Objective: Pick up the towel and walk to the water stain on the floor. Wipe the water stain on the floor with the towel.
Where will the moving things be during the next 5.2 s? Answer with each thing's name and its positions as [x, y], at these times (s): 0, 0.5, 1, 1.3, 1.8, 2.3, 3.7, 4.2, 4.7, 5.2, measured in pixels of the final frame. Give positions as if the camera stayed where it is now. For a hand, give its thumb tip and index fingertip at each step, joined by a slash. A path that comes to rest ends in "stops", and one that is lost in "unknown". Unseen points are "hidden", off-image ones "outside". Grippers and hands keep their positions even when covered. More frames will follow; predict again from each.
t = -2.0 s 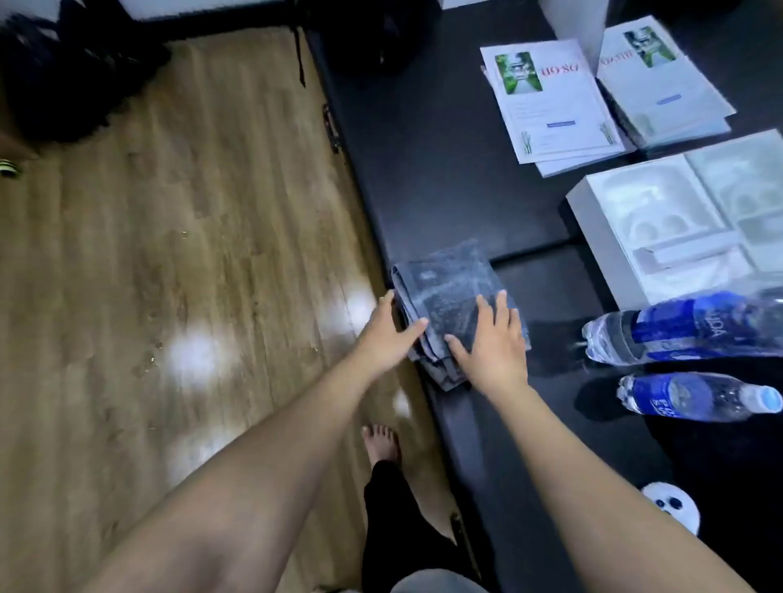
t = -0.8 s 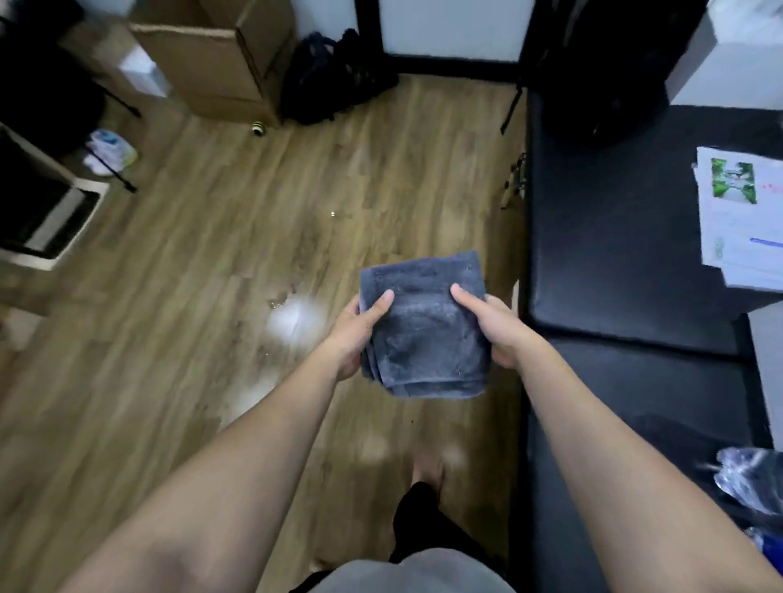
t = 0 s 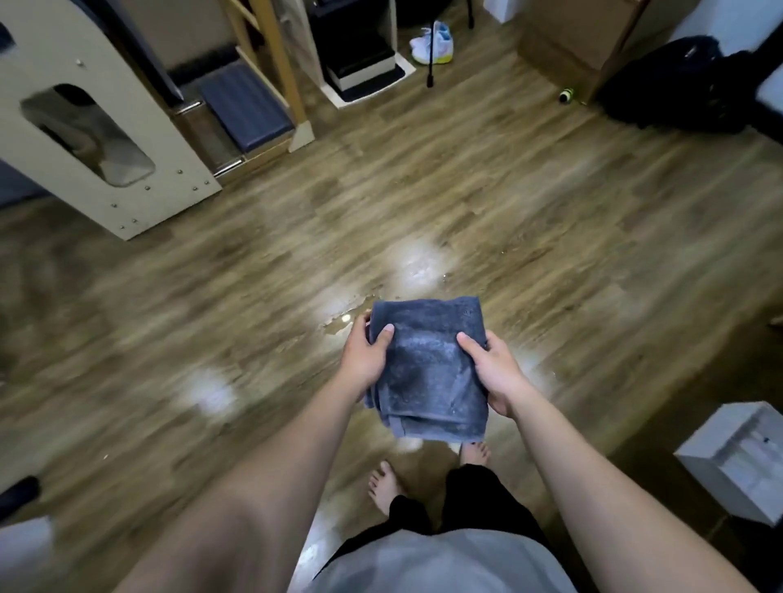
folded blue-gray towel: [428, 367] [355, 333] [360, 337] [370, 346] [377, 355] [386, 326] [412, 330] [388, 344] [407, 307] [389, 326]
left hand: [389, 322]/[380, 314] [322, 310]/[319, 311] [339, 328]/[336, 327] [351, 336]/[347, 336] [360, 344]/[349, 339] [353, 354]/[329, 345] [338, 344]/[309, 335] [334, 343]/[310, 335] [343, 339]/[312, 328] [343, 338]/[313, 328]
right hand: [457, 335]/[456, 336] [369, 304]/[373, 305] [368, 317]/[370, 318] [375, 328]/[377, 328] [382, 338]/[385, 338] [392, 313]/[396, 310] [397, 324]/[405, 311] [376, 352]/[374, 337] [393, 300]/[399, 289] [381, 337]/[378, 326]

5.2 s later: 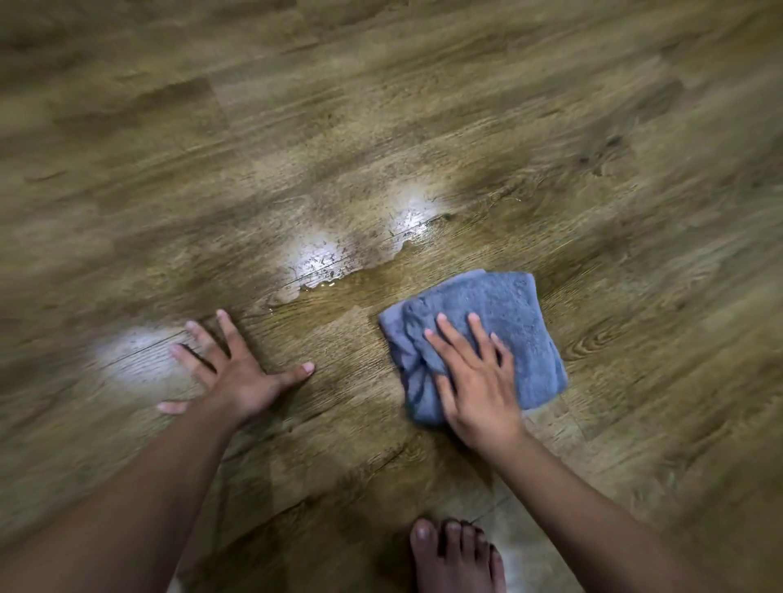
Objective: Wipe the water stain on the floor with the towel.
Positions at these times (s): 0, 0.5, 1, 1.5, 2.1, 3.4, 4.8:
folded blue-gray towel: [473, 342] [490, 339] [453, 256] [530, 293] [418, 313] [490, 238] [316, 316]
left hand: [324, 365]/[230, 311] [324, 368]/[234, 312] [324, 366]/[230, 311] [323, 367]/[230, 309] [322, 365]/[228, 305] [322, 366]/[225, 309] [286, 439]/[213, 333]
right hand: [440, 372]/[432, 332] [431, 360]/[453, 313] [402, 272]/[413, 235] [479, 305]/[491, 270] [392, 369]/[381, 323] [449, 244]/[454, 213] [296, 380]/[268, 341]

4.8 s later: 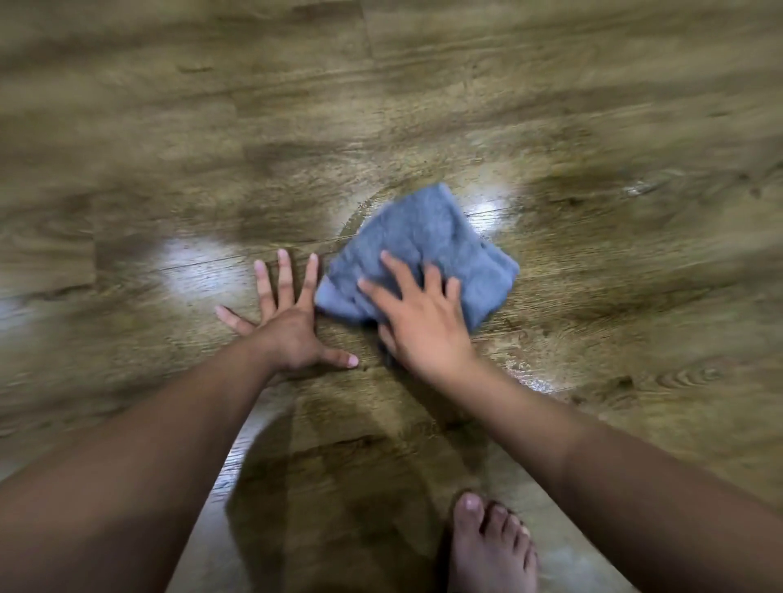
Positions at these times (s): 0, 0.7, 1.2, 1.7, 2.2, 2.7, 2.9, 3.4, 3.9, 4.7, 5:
folded blue-gray towel: [417, 267] [516, 223] [482, 359] [432, 278] [435, 324] [381, 237] [357, 180] [386, 351] [401, 219] [390, 232] [345, 192]
left hand: [363, 376]/[317, 256] [371, 369]/[319, 258] [376, 357]/[318, 257] [376, 325]/[319, 258] [332, 326]/[294, 258] [280, 289]/[232, 249] [278, 288]/[230, 248] [262, 283]/[229, 248] [252, 287]/[225, 252] [222, 289]/[214, 253] [220, 291]/[212, 252]
right hand: [382, 324]/[366, 279] [461, 245]/[461, 207] [446, 421]/[445, 360] [385, 330]/[375, 281] [410, 388]/[393, 351] [322, 290]/[318, 233] [323, 243]/[305, 195] [350, 431]/[334, 384] [344, 244]/[347, 200] [337, 259]/[335, 215] [300, 238]/[294, 191]

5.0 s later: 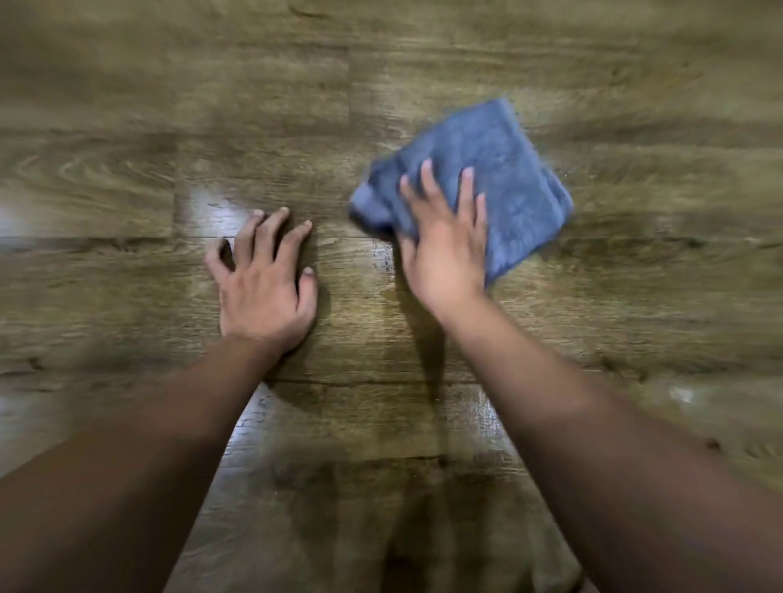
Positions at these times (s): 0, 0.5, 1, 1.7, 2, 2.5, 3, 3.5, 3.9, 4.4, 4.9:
folded blue-gray towel: [465, 190] [459, 289] [421, 263] [403, 247] [544, 215] [418, 338] [412, 219] [448, 336] [481, 202] [373, 286] [419, 161]
left hand: [306, 272]/[300, 226] [299, 277]/[298, 228] [296, 280]/[299, 228] [295, 277]/[298, 228] [300, 276]/[300, 229] [292, 264]/[297, 229] [299, 257]/[294, 231] [277, 253]/[264, 219] [222, 251]/[181, 218] [202, 257]/[179, 218] [202, 256]/[178, 217]
right hand: [403, 229]/[406, 177] [408, 326]/[404, 274] [384, 331]/[371, 286] [359, 298]/[355, 234] [501, 228]/[515, 175] [391, 393]/[373, 335] [370, 264]/[360, 211] [419, 386]/[406, 331] [429, 208]/[439, 161] [348, 353]/[331, 305] [356, 191]/[358, 141]

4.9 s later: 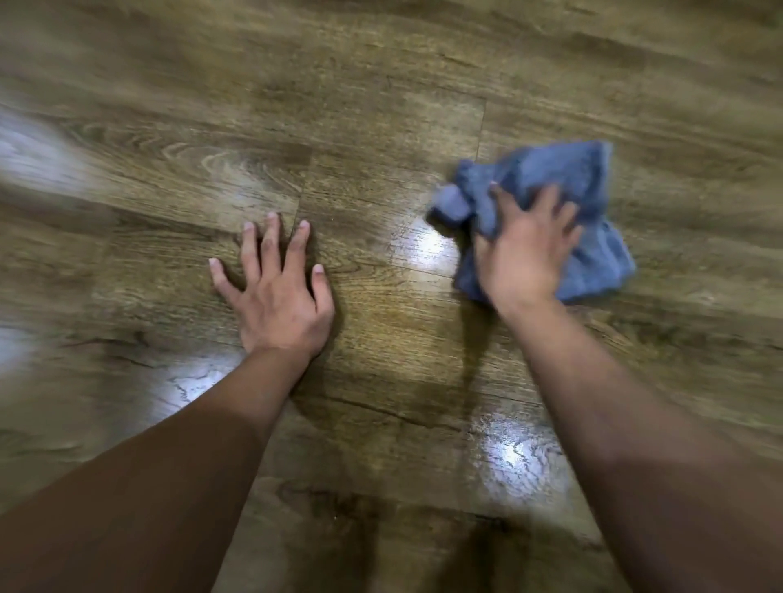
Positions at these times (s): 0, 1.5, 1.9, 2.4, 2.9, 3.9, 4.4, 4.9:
folded blue-gray towel: [541, 220] [533, 227] [465, 392] [542, 272] [525, 268] [409, 180] [548, 290] [601, 466]
left hand: [312, 267]/[296, 225] [316, 265]/[296, 227] [315, 263]/[295, 227] [316, 261]/[293, 224] [315, 261]/[297, 224] [324, 258]/[280, 219] [335, 264]/[300, 237] [414, 354]/[378, 292]
right hand: [468, 234]/[482, 188] [485, 229]/[496, 189] [440, 463]/[418, 406] [470, 278]/[483, 230] [478, 290]/[482, 244] [360, 209]/[350, 162] [485, 321]/[490, 276] [558, 506]/[559, 450]

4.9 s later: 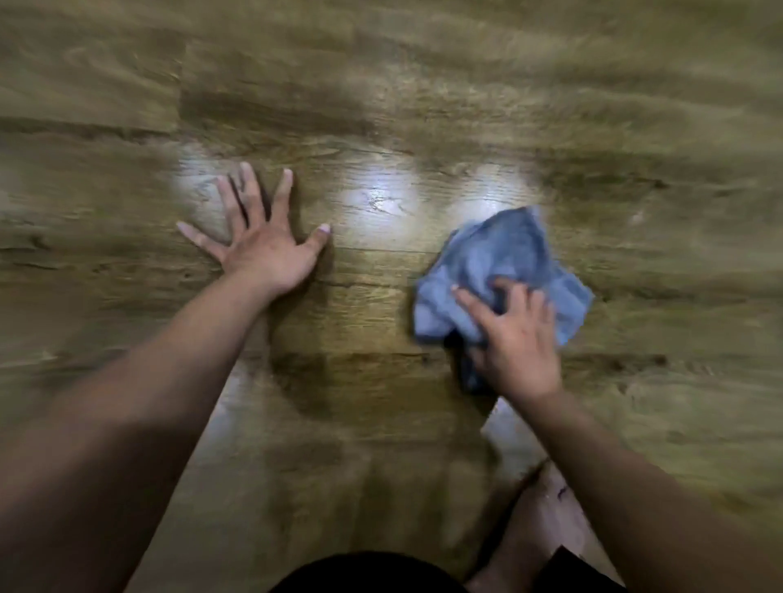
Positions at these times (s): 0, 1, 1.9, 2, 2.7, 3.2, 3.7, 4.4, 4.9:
folded blue-gray towel: [499, 291] [458, 236] [525, 308] [546, 308] [593, 140] [538, 261] [539, 328] [616, 163] [631, 102]
left hand: [326, 226]/[282, 174] [224, 251]/[174, 204] [442, 196]/[418, 114] [464, 197]/[426, 108] [462, 204]/[429, 110] [475, 200]/[433, 109] [505, 186]/[495, 88] [554, 115]/[515, 43] [526, 140]/[512, 46]
right hand: [471, 335]/[464, 286] [422, 271]/[422, 227] [471, 345]/[497, 295] [491, 334]/[526, 285] [534, 145]/[570, 102] [483, 299]/[510, 242] [479, 330]/[535, 281] [557, 157]/[603, 120] [572, 95]/[618, 60]

